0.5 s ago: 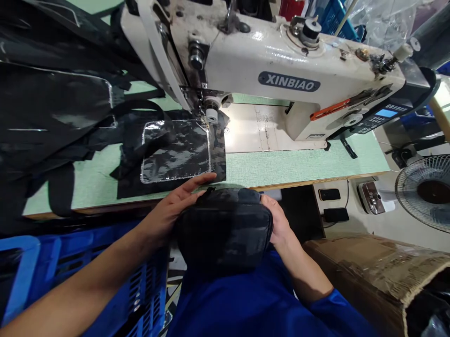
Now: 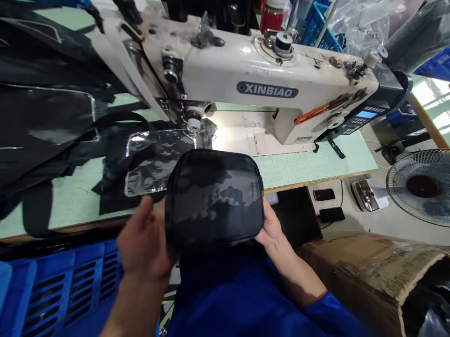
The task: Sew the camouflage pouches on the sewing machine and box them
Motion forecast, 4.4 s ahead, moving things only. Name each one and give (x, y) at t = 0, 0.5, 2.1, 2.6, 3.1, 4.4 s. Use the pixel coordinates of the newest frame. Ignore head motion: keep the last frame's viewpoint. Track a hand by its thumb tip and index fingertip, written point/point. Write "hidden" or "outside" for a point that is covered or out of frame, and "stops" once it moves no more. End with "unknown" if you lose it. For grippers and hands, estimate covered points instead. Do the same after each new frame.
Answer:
camouflage pouch: (214, 199) (223, 196) (91, 191) (127, 154) (109, 157) (122, 142)
camouflage fabric panel with strap: (155, 164) (155, 164) (155, 164) (155, 164) (170, 174) (169, 165)
left hand: (156, 197)/(175, 184) (179, 210)/(188, 205) (8, 165)/outside (176, 191)/(194, 163) (182, 183)/(181, 173) (184, 162)/(190, 158)
right hand: (259, 199)/(251, 197) (263, 194)/(250, 196) (167, 173)/(176, 172) (185, 163)/(186, 161) (190, 166)/(192, 157) (201, 168)/(194, 160)

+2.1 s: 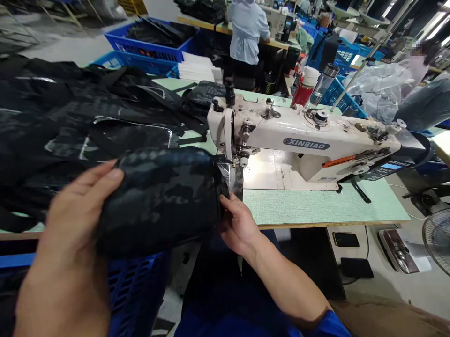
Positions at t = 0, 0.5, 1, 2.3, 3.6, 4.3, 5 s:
camouflage pouch: (160, 200) (191, 175) (178, 175) (186, 164) (188, 152) (192, 153) (192, 151)
camouflage fabric panel with strap: (226, 178) (226, 178) (213, 189) (206, 181) (207, 172) stops
left hand: (123, 174)/(115, 163) (214, 210)/(234, 188) (220, 203)/(221, 195) (223, 185)/(228, 182) (227, 176)/(228, 173) (224, 182)/(227, 173) (226, 180)/(222, 176)
right hand: (216, 194)/(220, 193) (226, 186)/(227, 185) (234, 190)/(233, 182) (235, 192)/(230, 183) (242, 174)/(237, 174) (237, 182)/(236, 179) (233, 195)/(228, 191)

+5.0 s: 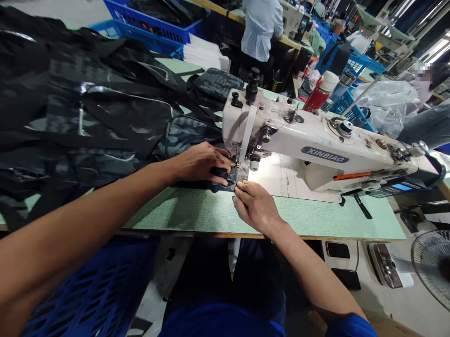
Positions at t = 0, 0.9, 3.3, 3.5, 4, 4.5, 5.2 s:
camouflage pouch: (193, 145) (196, 135) (188, 185) (185, 193) (194, 167) stops
camouflage fabric panel with strap: (214, 173) (208, 160) (201, 200) (196, 209) (196, 203) (209, 197) (208, 201)
left hand: (227, 181)/(223, 175) (231, 166)/(229, 159) (232, 157)/(227, 156) (226, 185)/(226, 168) (222, 186)/(232, 173) (214, 200)/(221, 189) (214, 198)/(221, 191)
right hand: (234, 198)/(228, 193) (241, 177)/(234, 176) (236, 189)/(230, 185) (225, 219)/(223, 205) (246, 185)/(237, 197) (223, 221)/(221, 211) (221, 220)/(220, 211)

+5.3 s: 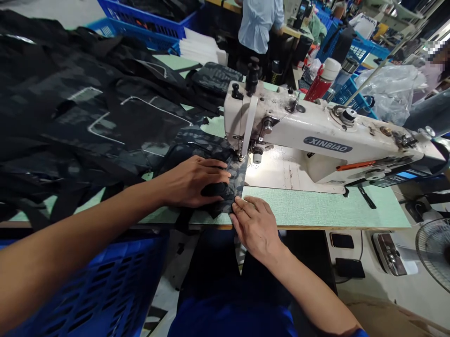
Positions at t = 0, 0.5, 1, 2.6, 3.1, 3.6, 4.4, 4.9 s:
camouflage pouch: (195, 161) (198, 155) (199, 141) hidden (194, 184) (200, 183) (197, 177) hidden
camouflage fabric panel with strap: (214, 195) (219, 182) (218, 167) (199, 199) (201, 210) (204, 206) (194, 204) (212, 204)
left hand: (218, 193)/(226, 185) (222, 183)/(227, 175) (228, 166)/(227, 161) unknown
right hand: (230, 215)/(224, 206) (234, 202)/(230, 194) (238, 181)/(234, 176) (228, 187)/(223, 181) (239, 187)/(233, 183) (244, 181)/(236, 176) (244, 176)/(234, 180) (257, 194)/(239, 183)

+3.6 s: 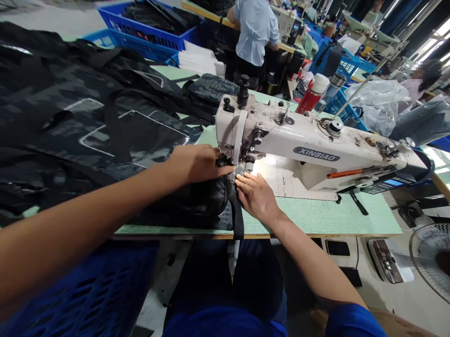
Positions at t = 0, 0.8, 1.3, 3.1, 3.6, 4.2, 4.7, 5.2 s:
camouflage pouch: (193, 192) (189, 185) hidden (194, 159) (192, 171) (195, 169) (195, 161) (196, 159)
camouflage fabric panel with strap: (197, 215) (186, 213) (205, 213) (215, 187) (181, 190) (184, 191) (204, 191) (207, 193)
left hand: (232, 165)/(216, 161) (222, 167)/(219, 168) unknown
right hand: (238, 189)/(230, 184) (238, 183)/(228, 188) (251, 201)/(233, 191) unknown

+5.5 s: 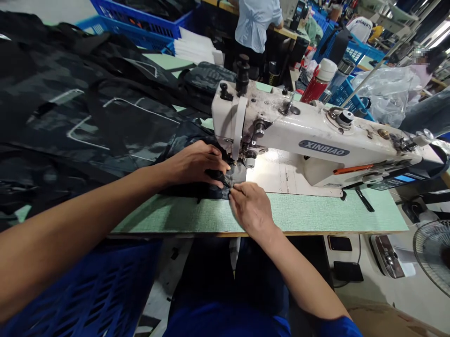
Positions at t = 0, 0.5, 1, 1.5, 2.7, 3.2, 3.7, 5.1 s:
camouflage pouch: (193, 152) (191, 143) (197, 132) (194, 132) hidden (193, 185) hidden (189, 168)
camouflage fabric panel with strap: (207, 187) (210, 179) (210, 165) (208, 165) (200, 212) (206, 210) (204, 208) (210, 198)
left hand: (222, 179)/(225, 172) (223, 175)/(226, 168) (227, 161)/(227, 153) (226, 160)/(222, 154) unknown
right hand: (227, 193)/(224, 195) (228, 196)/(224, 191) (235, 180)/(228, 178) (237, 177)/(231, 177) (220, 193)/(213, 194) (229, 191)/(220, 190) (233, 185)/(226, 186) (223, 203)/(223, 202)

